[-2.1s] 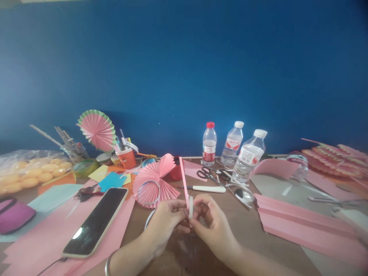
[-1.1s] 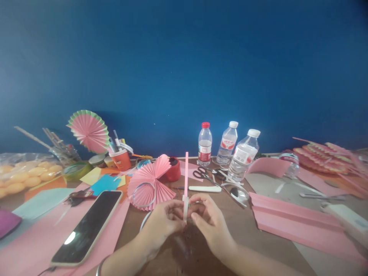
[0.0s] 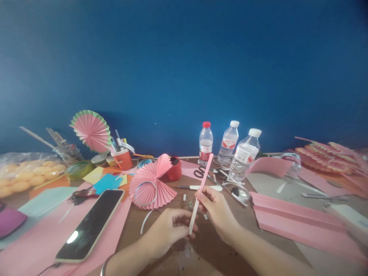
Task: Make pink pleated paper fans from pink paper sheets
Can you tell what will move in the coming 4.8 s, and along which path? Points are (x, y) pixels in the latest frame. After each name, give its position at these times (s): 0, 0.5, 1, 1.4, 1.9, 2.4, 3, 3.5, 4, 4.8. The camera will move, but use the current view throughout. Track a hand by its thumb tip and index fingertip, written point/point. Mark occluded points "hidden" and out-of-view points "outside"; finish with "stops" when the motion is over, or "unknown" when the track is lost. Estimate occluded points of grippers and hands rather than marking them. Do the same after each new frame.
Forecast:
narrow pink paper strip: (202, 188) (202, 189) (202, 190) (201, 192) (200, 193) (199, 195) (194, 193) (195, 194) (198, 194) (207, 188)
white double-sided tape piece: (194, 216) (193, 216) (192, 215) (190, 217) (185, 221) (183, 226) (180, 225) hidden hidden (187, 205)
left hand: (187, 236)/(201, 224) (196, 220)/(195, 227) (197, 221)/(191, 229) (197, 218)/(192, 228) (194, 213)/(193, 222) (194, 213)/(192, 220) (193, 209)/(195, 213) (192, 211)/(195, 215) (186, 208)/(186, 218) unknown
right hand: (197, 192)/(199, 200) (197, 192)/(199, 200) (196, 194)/(199, 201) (195, 197)/(197, 203) (193, 198)/(195, 206) (191, 201)/(192, 208) (192, 207)/(185, 209) (195, 209)/(194, 211) (190, 202)/(188, 207) (201, 189)/(203, 198)

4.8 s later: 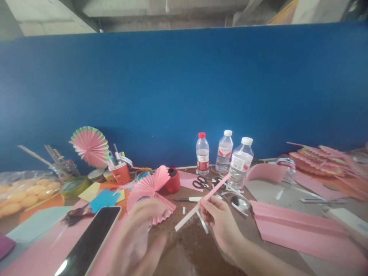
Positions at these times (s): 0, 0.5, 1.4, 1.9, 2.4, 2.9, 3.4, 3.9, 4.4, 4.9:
narrow pink paper strip: (205, 199) (205, 199) (214, 191) (190, 188) (208, 202) (181, 198) hidden hidden hidden hidden
white double-sided tape piece: (186, 219) (188, 219) (193, 190) (178, 187) (179, 191) (178, 195) hidden hidden hidden hidden
right hand: (200, 200)/(202, 210) (201, 199)/(203, 209) (211, 191)/(207, 197) (183, 188)/(182, 195) (186, 192)/(182, 196) (188, 198)/(180, 204) (190, 202)/(182, 207) (191, 202)/(184, 206) (190, 204)/(188, 211) (189, 202)/(186, 205)

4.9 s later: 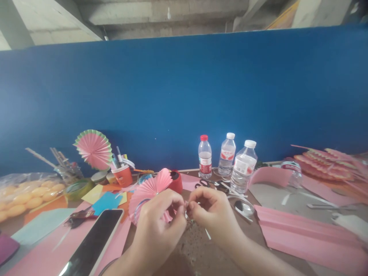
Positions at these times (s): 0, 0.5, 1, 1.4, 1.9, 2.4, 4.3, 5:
narrow pink paper strip: hidden hidden hidden hidden hidden hidden (171, 187) (190, 179)
pink pleated paper fan: (149, 192) (149, 192) (149, 192) (149, 192) (149, 192) (149, 192) (149, 192) (159, 199)
left hand: (177, 207)/(181, 215) (179, 205)/(177, 223) (180, 207)/(177, 225) (183, 213)/(180, 230) (183, 210)/(180, 227) (182, 208)/(181, 226) (137, 178)/(143, 188) (150, 226)/(159, 191)
right hand: (193, 206)/(190, 210) (191, 205)/(185, 210) (189, 206)/(185, 210) (193, 208)/(188, 216) (192, 206)/(189, 214) (191, 206)/(187, 212) (213, 176)/(206, 171) (200, 185)/(196, 189)

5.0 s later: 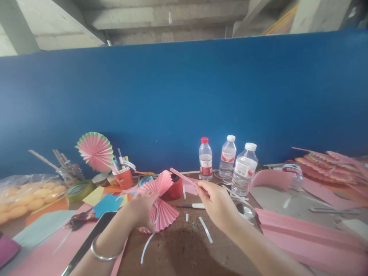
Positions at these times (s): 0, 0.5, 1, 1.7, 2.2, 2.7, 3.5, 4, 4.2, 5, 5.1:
narrow pink paper strip: (191, 182) (195, 178) (199, 178) (192, 189) (206, 182) (226, 170) (228, 176) (213, 197) (205, 196) (199, 207) (201, 207)
pink pleated paper fan: (160, 201) (160, 201) (159, 203) (157, 197) (188, 207) (178, 178) (187, 184) (186, 197) (166, 189) (163, 199) (166, 199)
thin white tape roll: (151, 216) (159, 207) (188, 195) (196, 195) hidden hidden hidden hidden (195, 192) stops
left hand: (151, 229)/(159, 194) (158, 220)/(165, 192) (158, 192)/(159, 184) (155, 190)/(155, 190) (172, 221)/(175, 222) (134, 168)/(146, 158) (167, 183)/(174, 184) (173, 192)/(173, 181) (155, 179)/(156, 176) (160, 177)/(161, 182) (162, 177)/(164, 182)
right hand: (201, 188)/(197, 192) (203, 184)/(200, 187) (205, 184)/(201, 187) (199, 200)/(197, 198) (197, 208)/(188, 188) (205, 179)/(207, 177) (204, 182)/(205, 180) (184, 205)/(187, 197) (196, 199)/(194, 193) (199, 189)/(195, 202) (197, 191)/(196, 203)

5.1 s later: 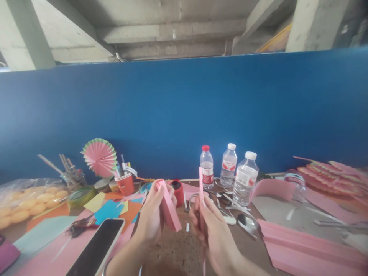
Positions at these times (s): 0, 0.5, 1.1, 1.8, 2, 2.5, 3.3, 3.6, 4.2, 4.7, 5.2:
narrow pink paper strip: (202, 215) (193, 212) (188, 204) (188, 205) (189, 205) (189, 205) (192, 203) (190, 204) (189, 207) stops
pink pleated paper fan: (168, 205) (178, 198) (176, 195) (175, 197) (175, 197) (177, 197) (177, 199) (176, 200) (176, 201) (174, 201) (173, 202)
left hand: (164, 184)/(166, 189) (172, 189)/(172, 184) (172, 192)/(175, 188) (172, 193)/(175, 191) (172, 194)/(175, 191) (172, 196)/(175, 192) (173, 199)/(175, 193) (172, 199)/(175, 194) (175, 203)/(178, 197) (171, 201)/(174, 197) (175, 202)/(174, 197)
right hand: (198, 198)/(197, 211) (194, 204)/(188, 213) (189, 205)/(190, 210) (194, 209)/(190, 207) (194, 209)/(189, 207) (195, 209)/(190, 209) (200, 208)/(196, 205) (199, 208)/(195, 206) (197, 212)/(192, 210) (195, 212)/(191, 210) (194, 213)/(188, 209)

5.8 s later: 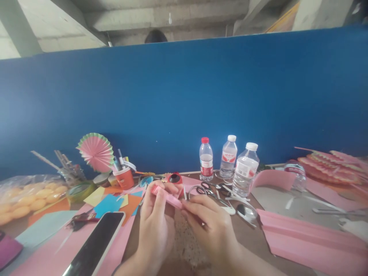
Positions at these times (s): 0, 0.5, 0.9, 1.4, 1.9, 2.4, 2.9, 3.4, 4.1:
narrow pink paper strip: (179, 204) (178, 207) (185, 211) (183, 225) (185, 216) (184, 219) (181, 226) (199, 223) (216, 192)
pink pleated paper fan: (167, 197) (167, 199) (168, 200) (172, 209) (176, 200) (175, 205) (174, 210) (178, 207) (179, 213)
left hand: (162, 188)/(165, 190) (162, 186)/(166, 192) (157, 184)/(161, 188) (161, 183)/(164, 191) (178, 188)/(177, 183) (173, 185)/(180, 186) (171, 185)/(180, 189) (163, 178)/(168, 187) (173, 182)/(171, 186)
right hand: (188, 213)/(180, 206) (185, 212)/(179, 208) (185, 209)/(190, 212) (177, 217)/(175, 212) (176, 217)/(185, 239) (174, 219)/(180, 239) (174, 229)/(176, 240) (187, 202)/(175, 200) (207, 195)/(197, 191)

